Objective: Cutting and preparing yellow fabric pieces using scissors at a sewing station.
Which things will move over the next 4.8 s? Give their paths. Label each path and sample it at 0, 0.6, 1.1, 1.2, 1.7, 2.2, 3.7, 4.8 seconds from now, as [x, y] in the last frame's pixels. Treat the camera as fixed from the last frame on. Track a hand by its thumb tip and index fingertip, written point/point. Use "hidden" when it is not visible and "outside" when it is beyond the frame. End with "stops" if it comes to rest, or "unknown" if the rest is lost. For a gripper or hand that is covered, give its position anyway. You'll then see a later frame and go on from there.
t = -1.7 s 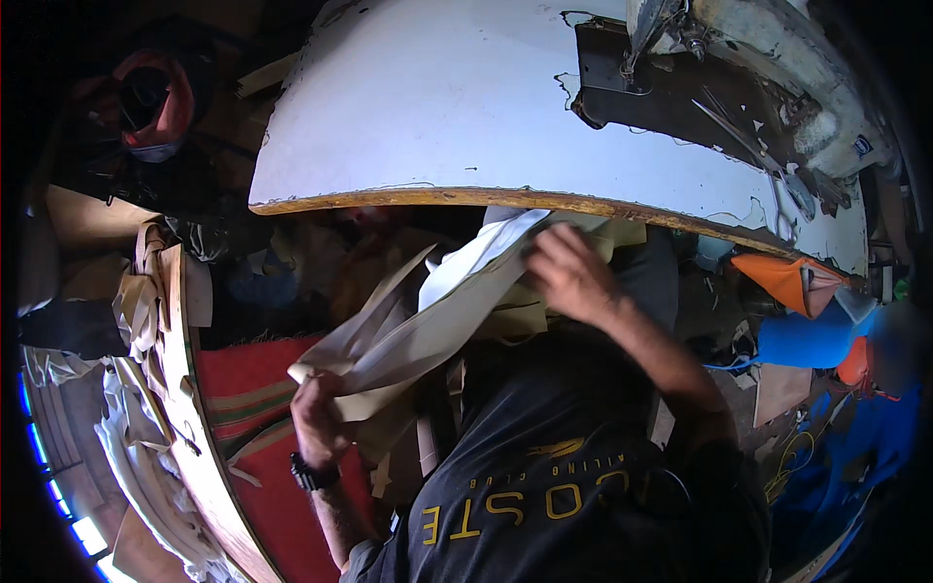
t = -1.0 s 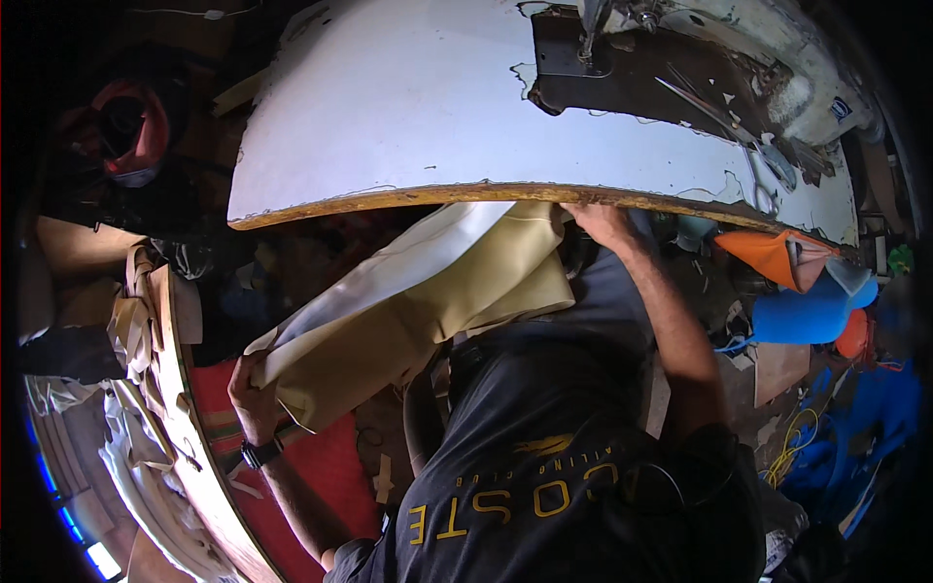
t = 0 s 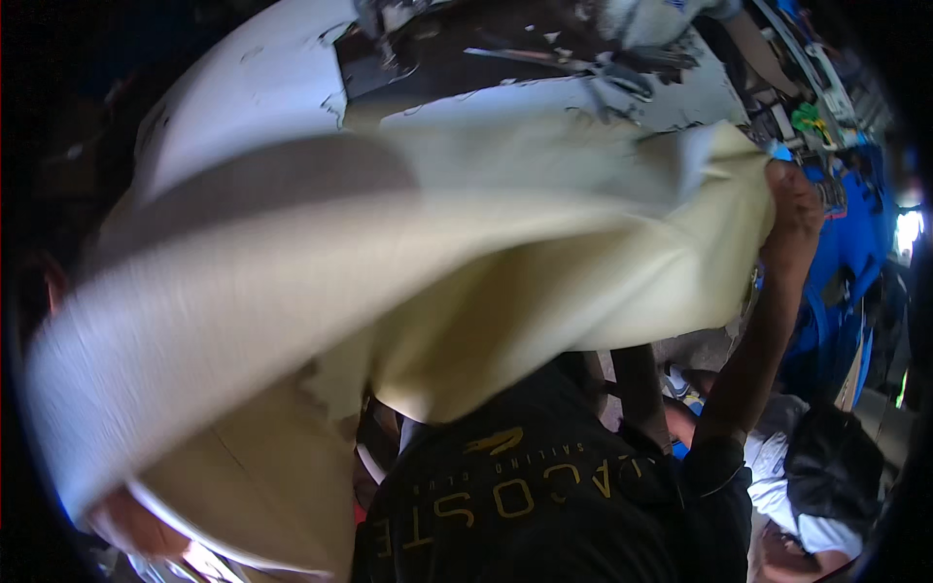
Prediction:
large yellow fabric cover: [423, 270] [461, 308] [435, 292] [445, 282] [418, 274] [415, 279] [376, 345] [357, 349]
left hand: [150, 402]/[111, 331] [303, 352]/[290, 328] [268, 320]/[257, 300] [278, 301]/[271, 289] [436, 318]/[425, 294] [438, 322]/[418, 305] [445, 447]/[443, 431] [362, 454]/[337, 488]
right hand: [760, 169]/[746, 168] [664, 224]/[664, 229] [677, 244]/[674, 230] [687, 234]/[682, 228] [470, 323]/[472, 307] [465, 334]/[464, 318] [455, 257]/[450, 251] [411, 213]/[436, 190]

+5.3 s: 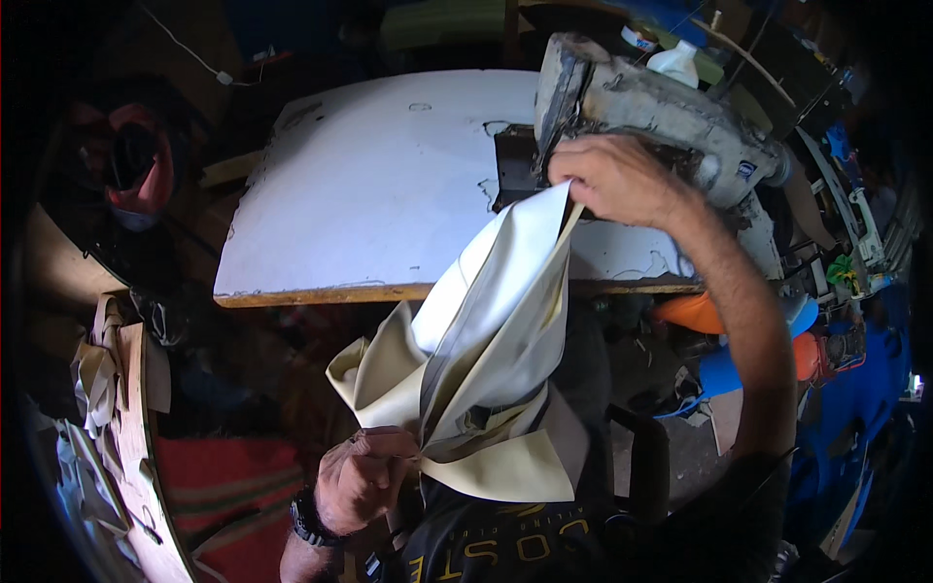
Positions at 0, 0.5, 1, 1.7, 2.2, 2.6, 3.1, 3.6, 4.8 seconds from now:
large yellow fabric cover: [474, 343] [464, 353] [404, 363] [395, 355] [405, 364] [412, 375] [427, 380] [436, 359] [420, 349]
left hand: [411, 457]/[389, 474] [408, 463]/[387, 476] [303, 436]/[274, 451] [250, 387]/[220, 380] [311, 345]/[279, 332] [328, 355]/[299, 348] [359, 393]/[336, 382] [328, 393]/[307, 385] [541, 301]/[545, 285]
right hand: [573, 181]/[572, 182] [576, 229]/[567, 228] [548, 252]/[531, 233] [553, 286]/[556, 276] [582, 264]/[583, 257] [581, 259]/[587, 256] [585, 265]/[591, 263] [571, 283]/[574, 274] [568, 293]/[569, 281]

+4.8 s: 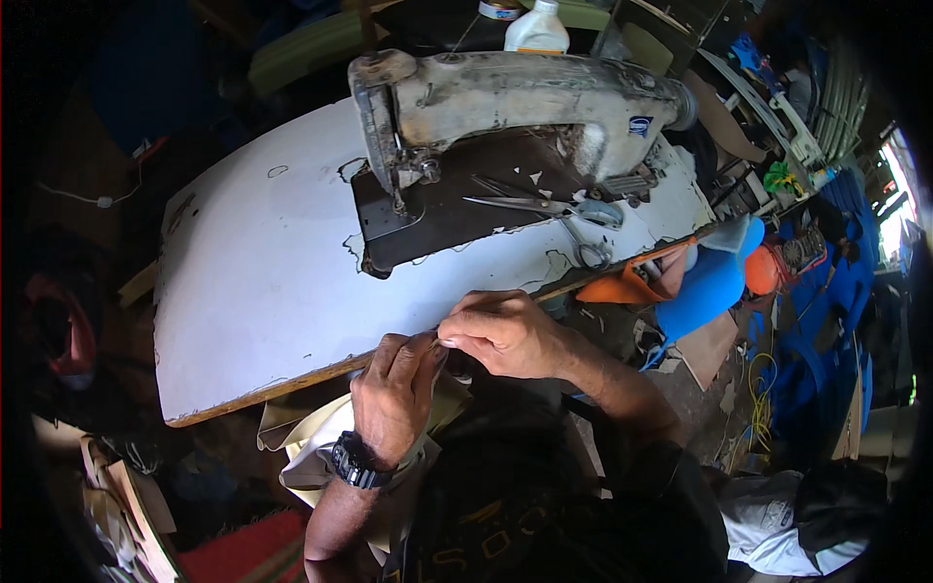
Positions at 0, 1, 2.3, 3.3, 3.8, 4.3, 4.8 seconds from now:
large yellow fabric cover: [328, 445] [334, 437] [362, 419] [370, 420] [396, 403] [317, 497] [215, 528]
metal scissors: [566, 211] [520, 322] [707, 219] [697, 200] [691, 188] stops
left hand: [431, 356]/[428, 340] [423, 339]/[427, 327] [478, 383]/[480, 374] [289, 415]/[281, 400] [359, 360]/[364, 363] [279, 435]/[287, 427] unknown
right hand: [455, 339]/[450, 331] [551, 372]/[573, 325] [683, 237]/[696, 256] [453, 406]/[446, 409] [350, 423]/[369, 414] [386, 574]/[387, 558] [582, 521]/[547, 540]

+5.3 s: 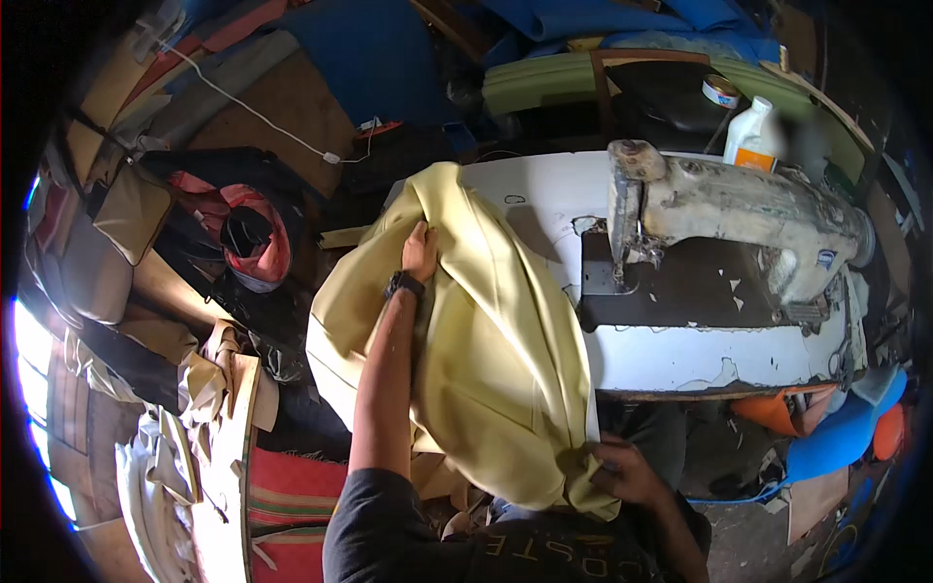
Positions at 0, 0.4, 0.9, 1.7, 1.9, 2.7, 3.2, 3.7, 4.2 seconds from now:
large yellow fabric cover: [466, 335] [448, 367] [449, 385] [503, 422] [514, 428] [441, 300] [461, 325] [473, 314] [481, 311]
left hand: [435, 233]/[432, 235] [481, 283]/[484, 281] [516, 367]/[528, 350] [463, 408]/[481, 406] [455, 423]/[468, 424] [264, 163]/[268, 148] [536, 274]/[542, 227] [572, 252]/[573, 232] [548, 205]/[535, 193]
right hand: [596, 475]/[582, 456] [633, 392]/[642, 400] [563, 289]/[567, 271] [573, 369]/[586, 307] [585, 375]/[598, 311] [584, 393]/[611, 306] [567, 297]/[578, 251] [559, 349]/[555, 302] [571, 423]/[568, 413]

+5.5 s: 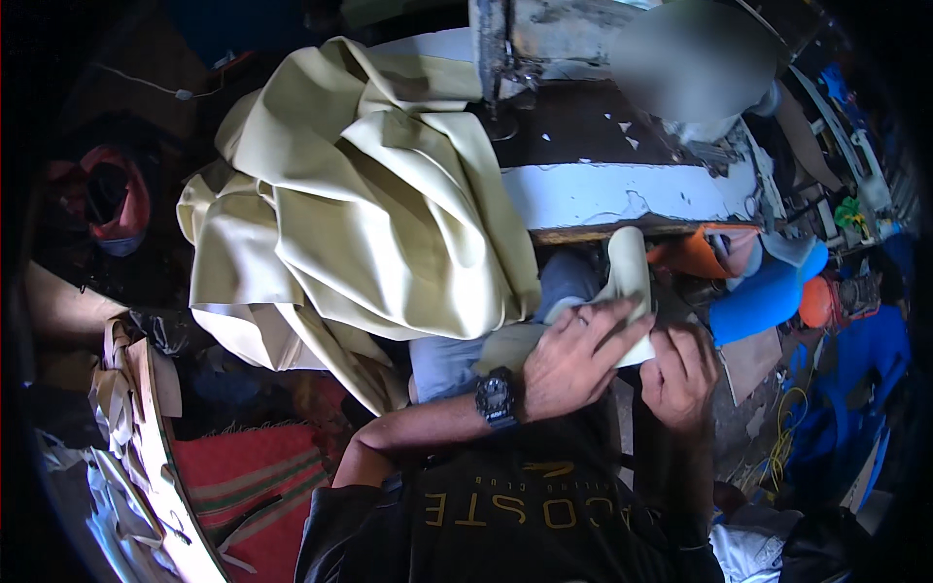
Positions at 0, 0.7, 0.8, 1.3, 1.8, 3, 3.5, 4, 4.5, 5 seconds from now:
small yellow fabric panel with white backing: [624, 299] [557, 356] [584, 356] [589, 396] [654, 351] [427, 121] [471, 158] [478, 177] stops
left hand: [605, 365]/[640, 315] [496, 376]/[486, 360] [468, 385]/[465, 362] [498, 411]/[513, 404] [399, 353]/[404, 333] [292, 4]/outside [565, 236]/[564, 220] [561, 249]/[570, 218] [569, 224]/[578, 213] [581, 221]/[578, 210]
right hand: [654, 347]/[657, 328] [619, 371]/[619, 362] [579, 381]/[581, 376] [589, 452]/[608, 445] [791, 354]/[793, 352] [549, 178]/[538, 174] [572, 225]/[570, 204] [592, 241]/[585, 208] [587, 243]/[594, 211] [592, 242]/[600, 208]

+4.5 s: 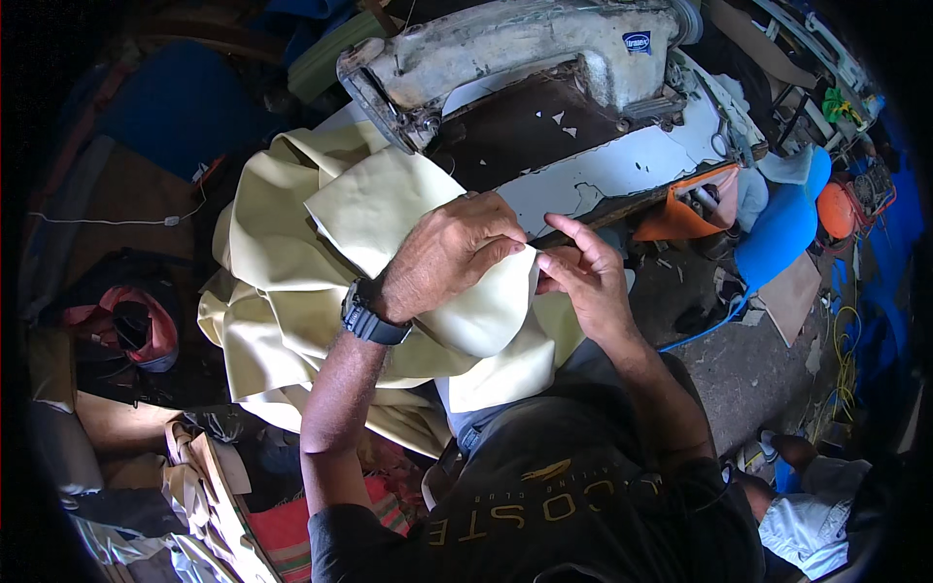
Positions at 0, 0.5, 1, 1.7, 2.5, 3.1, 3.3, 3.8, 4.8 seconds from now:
small yellow fabric panel with white backing: [415, 233] [419, 233] [422, 225] [426, 208] [409, 218] [393, 222] [394, 214] [438, 203] [423, 199]
left hand: [512, 248]/[517, 234] [527, 239]/[522, 229] [502, 269]/[512, 211] [470, 262]/[477, 244] [473, 292]/[460, 273] [469, 268]/[459, 255] [448, 252]/[429, 223] [364, 210]/[355, 182] [370, 145]/[367, 127]
right hand: [542, 256]/[546, 220] [546, 254]/[548, 216] [571, 239]/[543, 231] [556, 248]/[555, 207] [523, 255]/[514, 248] [511, 266]/[498, 251] [510, 270]/[503, 231] [516, 206]/[528, 198] [453, 129]/[457, 96]

